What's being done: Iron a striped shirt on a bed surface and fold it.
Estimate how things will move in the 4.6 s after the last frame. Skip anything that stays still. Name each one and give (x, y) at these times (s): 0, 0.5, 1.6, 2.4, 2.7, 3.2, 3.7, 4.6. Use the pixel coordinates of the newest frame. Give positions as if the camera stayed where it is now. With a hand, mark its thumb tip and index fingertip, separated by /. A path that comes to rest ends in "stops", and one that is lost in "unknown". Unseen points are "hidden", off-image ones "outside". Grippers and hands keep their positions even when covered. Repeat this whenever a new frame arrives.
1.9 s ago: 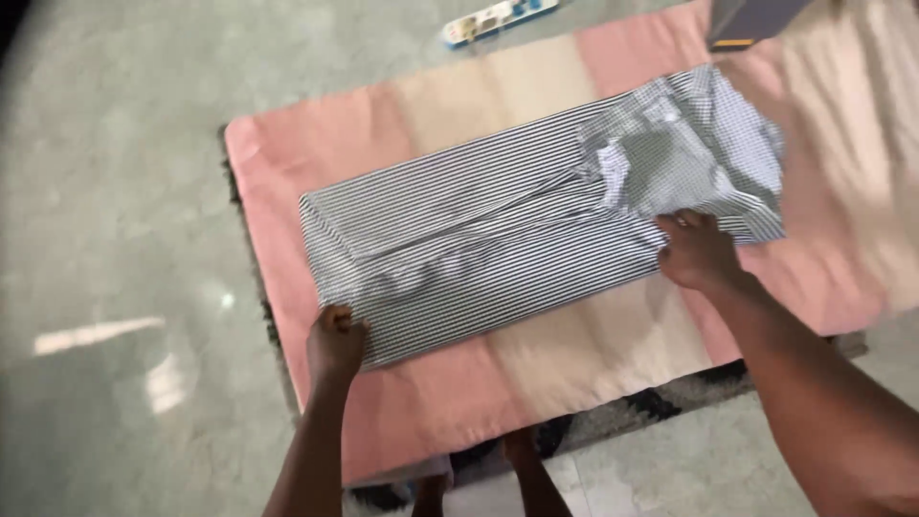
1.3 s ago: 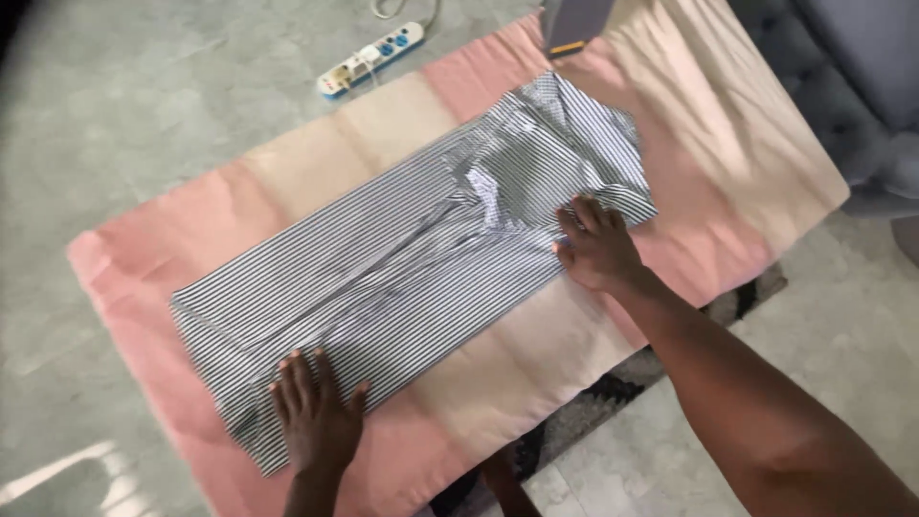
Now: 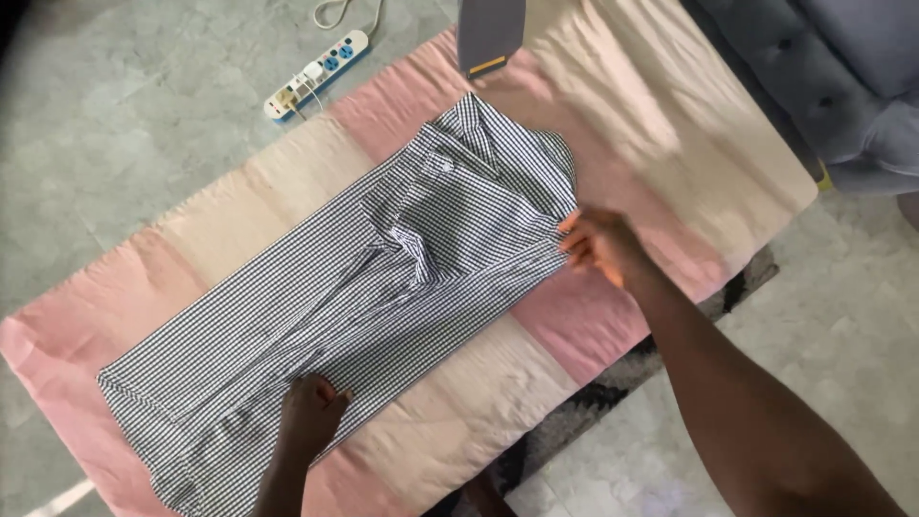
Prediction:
gray clothes iron: (491, 33) (491, 33) (491, 33) (491, 33) (491, 33) (503, 26) (468, 45) outside
left hand: (351, 395)/(328, 402) (348, 400)/(325, 406) (320, 379)/(309, 383) (388, 111)/(380, 117) (391, 115)/(385, 120) (382, 138)/(376, 145) (337, 188)/(336, 193) (222, 274)/(228, 274)
right hand: (575, 217)/(571, 224) (543, 225)/(550, 223) (508, 208)/(503, 210) outside outside outside (485, 25)/outside outside

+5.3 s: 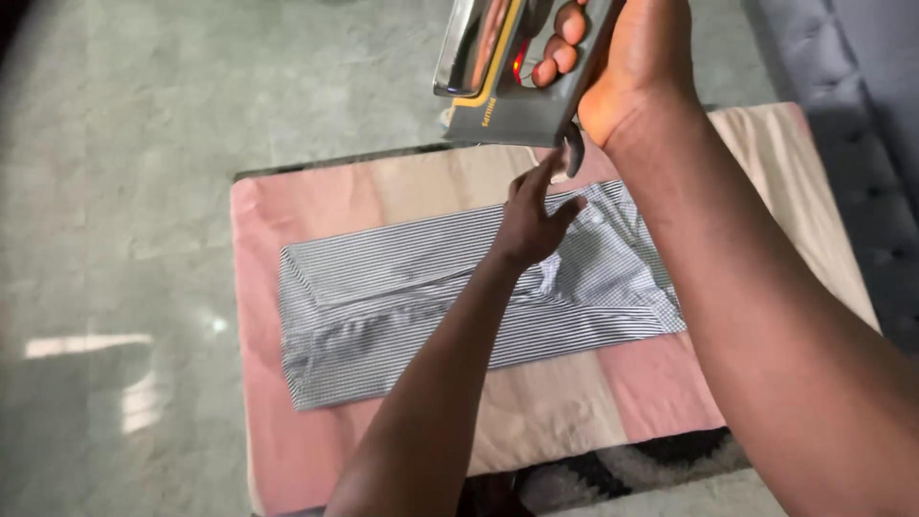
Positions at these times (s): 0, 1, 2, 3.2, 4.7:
gray clothes iron: (520, 65) (530, 294) (403, 383) (411, 407) (296, 380)
left hand: (584, 208)/(561, 155) (259, 148)/(265, 143) (315, 230)/(319, 231) (326, 232)/(381, 222) (263, 257)/(303, 272)
right hand: outside/(593, 1) (559, 256)/(547, 282) (426, 361)/(411, 375) (449, 385)/(431, 409) (300, 362)/(300, 390)

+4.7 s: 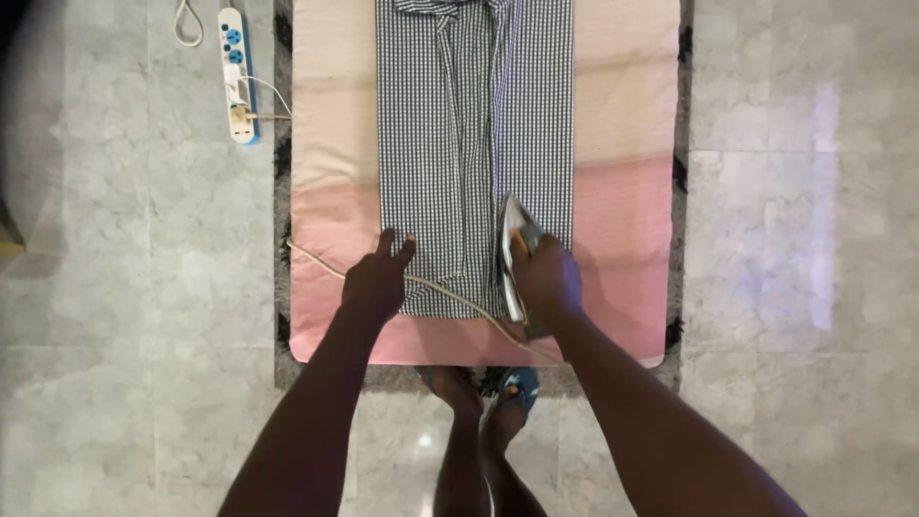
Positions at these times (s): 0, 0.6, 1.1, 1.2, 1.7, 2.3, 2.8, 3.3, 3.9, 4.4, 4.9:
gray clothes iron: (524, 266) (565, 273) (569, 256) (572, 247) (538, 158) (538, 138) (548, 79) (535, 80) (541, 57) (505, 64) (508, 64)
left hand: (389, 275)/(413, 238) (392, 270)/(409, 251) (281, 225)/(288, 191) (232, 194)/(245, 169) (337, 109)/(361, 78) (352, 122)/(382, 83) (348, 120)/(379, 92) (347, 110)/(379, 82) (352, 100)/(385, 75) (354, 105)/(382, 87) (355, 104)/(381, 86)
right hand: (514, 237)/(538, 250) (561, 241)/(578, 263) (574, 219)/(590, 249) (573, 207)/(589, 240) (536, 115)/(558, 147) (535, 101)/(554, 132) (545, 34)/(566, 70) (540, 27)/(563, 64) (536, 14)/(561, 46) (502, 55)/(520, 24) (503, 16)/(530, 23)

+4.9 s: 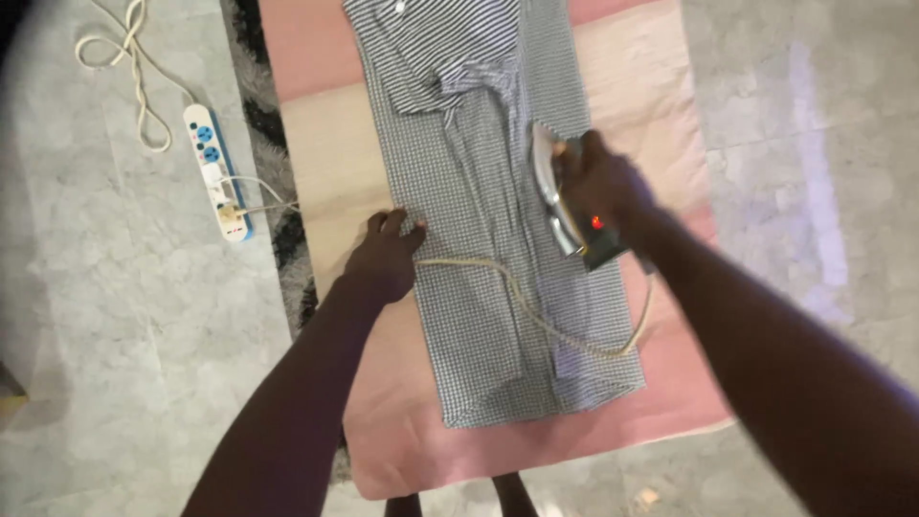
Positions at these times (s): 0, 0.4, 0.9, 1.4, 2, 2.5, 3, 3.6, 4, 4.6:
gray clothes iron: (572, 195) (558, 229) (549, 211) (569, 146) (588, 243) (581, 150) (556, 79) (550, 34) outside outside
left hand: (401, 255)/(423, 225) (400, 255)/(420, 220) (402, 253)/(420, 221) (394, 253)/(420, 221) (383, 242)/(399, 218) (70, 90)/(89, 68) (283, 68)/(289, 65) (407, 31)/(390, 16) (404, 54)/(379, 34) (391, 63)/(385, 30)
right hand: (563, 149)/(590, 145) (549, 199)/(565, 181) (540, 177)/(557, 166) (565, 99)/(589, 92) (590, 217)/(614, 216) (572, 108)/(605, 111) (553, 30)/(581, 51) outside/(577, 2) outside outside

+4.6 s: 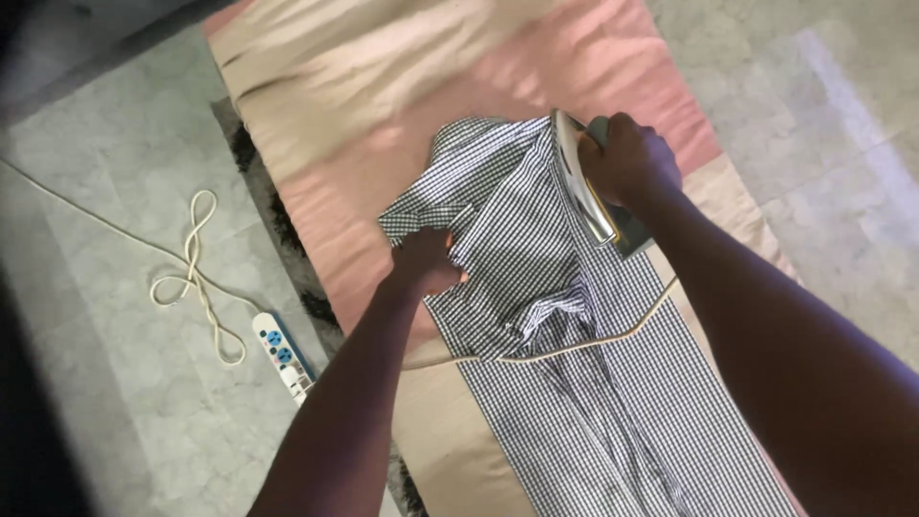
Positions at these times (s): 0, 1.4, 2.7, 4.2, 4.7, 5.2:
gray clothes iron: (593, 181) (597, 173) (641, 268) (709, 444) (729, 473) outside
left hand: (466, 282)/(447, 248) (470, 283)/(451, 248) (468, 281)/(448, 241) (527, 357)/(508, 309) (593, 513)/(570, 492) outside/(573, 508)
right hand: (584, 135)/(618, 138) (586, 135)/(617, 140) (628, 238)/(657, 244) (711, 415)/(730, 417) (731, 447)/(746, 439) outside/(744, 500)

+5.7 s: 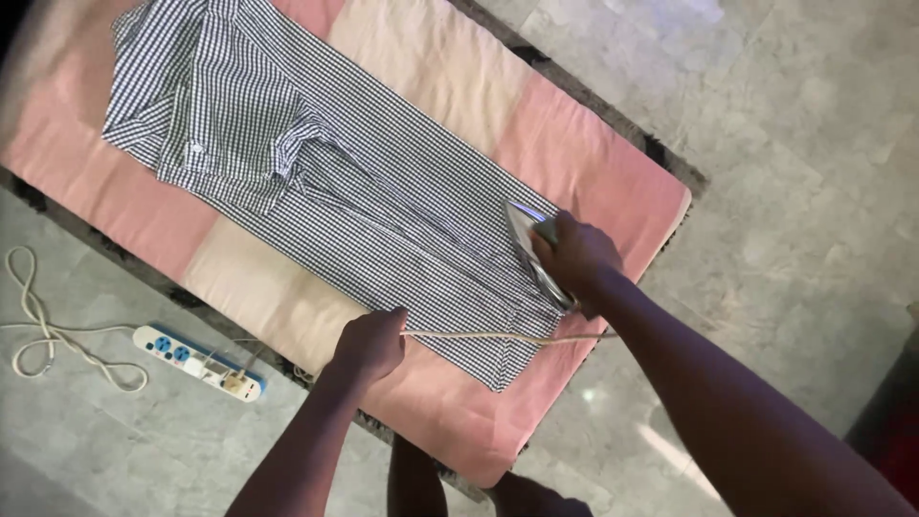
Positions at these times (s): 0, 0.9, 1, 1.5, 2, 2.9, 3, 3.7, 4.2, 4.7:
striped shirt: (337, 190) (337, 190) (337, 190) (337, 190) (337, 190) (311, 186) (305, 181) (307, 183) (292, 181) (246, 154)
gray clothes iron: (546, 254) (528, 283) (498, 311) (464, 304) (351, 133) (352, 88) (367, 90) (353, 76) (284, 89) (269, 75)
left hand: (401, 329)/(403, 314) (351, 344)/(355, 338) (350, 365)/(353, 351) (274, 350)/(278, 335) (236, 239)/(230, 233) (204, 108)/(188, 105) (203, 82)/(186, 74) (213, 37)/(197, 29) (209, 48)/(200, 43) (215, 105)/(198, 71)
right hand: (534, 234)/(560, 229) (517, 263)/(542, 258) (482, 295)/(505, 280) (432, 280)/(449, 265) (318, 101)/(358, 105) (325, 46)/(369, 59) (341, 52)/(386, 69) (334, 53)/(373, 59) (262, 72)/(294, 66) (248, 55)/(283, 57)

